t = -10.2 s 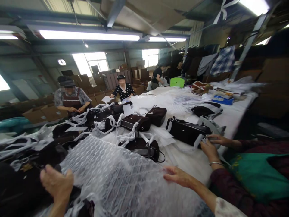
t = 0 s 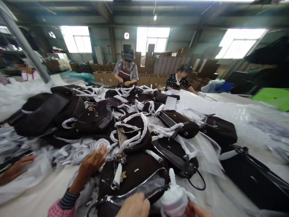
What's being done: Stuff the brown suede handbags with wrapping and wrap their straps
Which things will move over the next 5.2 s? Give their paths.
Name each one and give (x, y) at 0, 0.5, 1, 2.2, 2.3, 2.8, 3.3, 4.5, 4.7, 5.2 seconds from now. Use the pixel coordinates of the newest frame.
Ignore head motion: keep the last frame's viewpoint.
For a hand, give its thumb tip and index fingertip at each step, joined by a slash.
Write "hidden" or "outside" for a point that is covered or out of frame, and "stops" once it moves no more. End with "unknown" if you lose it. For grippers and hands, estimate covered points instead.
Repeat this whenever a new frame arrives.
clear air-cushion wrap sheet: (154, 184) (154, 184) (154, 184) hidden hidden hidden hidden (142, 182) (143, 182) (146, 182)
brown suede handbag with gold charm: (133, 184) (129, 181) (129, 181) (129, 181) (129, 181) (133, 175) (133, 177) (133, 183) (131, 185) (127, 188)
coiled white-wrapped strap: hidden (162, 188) (163, 202) (153, 179) (152, 178) (141, 189) (144, 196) hidden hidden hidden
left hand: (101, 156)/(111, 152) (107, 156)/(111, 153) (150, 210)/(159, 201) (146, 179)/(151, 182) (145, 181)/(151, 180) (137, 198)/(145, 184) (139, 202)/(143, 192) outside/(135, 210) (98, 198)/(102, 198) (99, 200)/(96, 211)

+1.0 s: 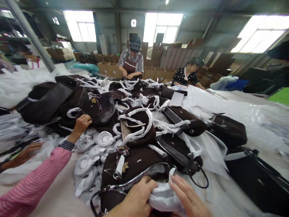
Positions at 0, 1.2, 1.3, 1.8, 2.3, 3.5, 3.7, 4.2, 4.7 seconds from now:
clear air-cushion wrap sheet: (156, 172) hidden hidden hidden hidden (144, 177) (146, 176) (149, 176) (141, 180)
brown suede handbag with gold charm: (133, 178) (133, 178) (133, 178) (136, 169) (135, 171) (138, 181) (134, 181) (130, 182) (110, 196)
coiled white-wrapped strap: (164, 197) (155, 174) (154, 173) (143, 182) (145, 188) hidden hidden hidden hidden
left hand: (151, 203)/(160, 195) (148, 174)/(153, 177) (148, 176)/(153, 175) (138, 191)/(147, 178) (140, 194)/(144, 185) (124, 211)/(136, 203) (101, 188)/(105, 188) (101, 189)/(98, 199) (99, 216)/outside
right hand: (174, 213)/(169, 185) (158, 181)/(153, 174) (158, 180)/(153, 174) (153, 177)/(145, 177) (151, 191)/(141, 180) (169, 191)/(160, 183) (138, 201)/(134, 200) (126, 211)/(124, 192) outside/(97, 208)

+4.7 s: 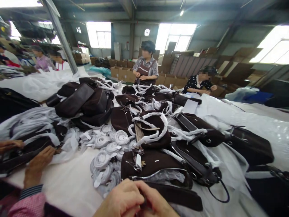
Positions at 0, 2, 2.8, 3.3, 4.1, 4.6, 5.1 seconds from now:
brown suede handbag with gold charm: (157, 178) (157, 174) (176, 196) outside (203, 209) (238, 199) (229, 195)
left hand: (137, 198)/(140, 214) (136, 153)/(141, 147) (139, 177)/(141, 182) (254, 199)/(221, 194) (219, 149)/(207, 154) (216, 150)/(207, 154) (213, 147)/(211, 152)
right hand: (140, 216)/(128, 194) (209, 213)/outside (255, 171)/(242, 157) (226, 136)/(230, 129) (175, 184)/(173, 183) unknown

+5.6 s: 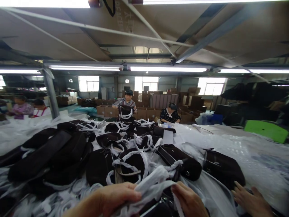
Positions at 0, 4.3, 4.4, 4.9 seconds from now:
white wrapping paper strip: (177, 204) (142, 168) (141, 166) (134, 165)
left hand: (141, 196)/(145, 197) (142, 159)/(139, 165) (141, 158)/(138, 164) (135, 157)/(132, 163)

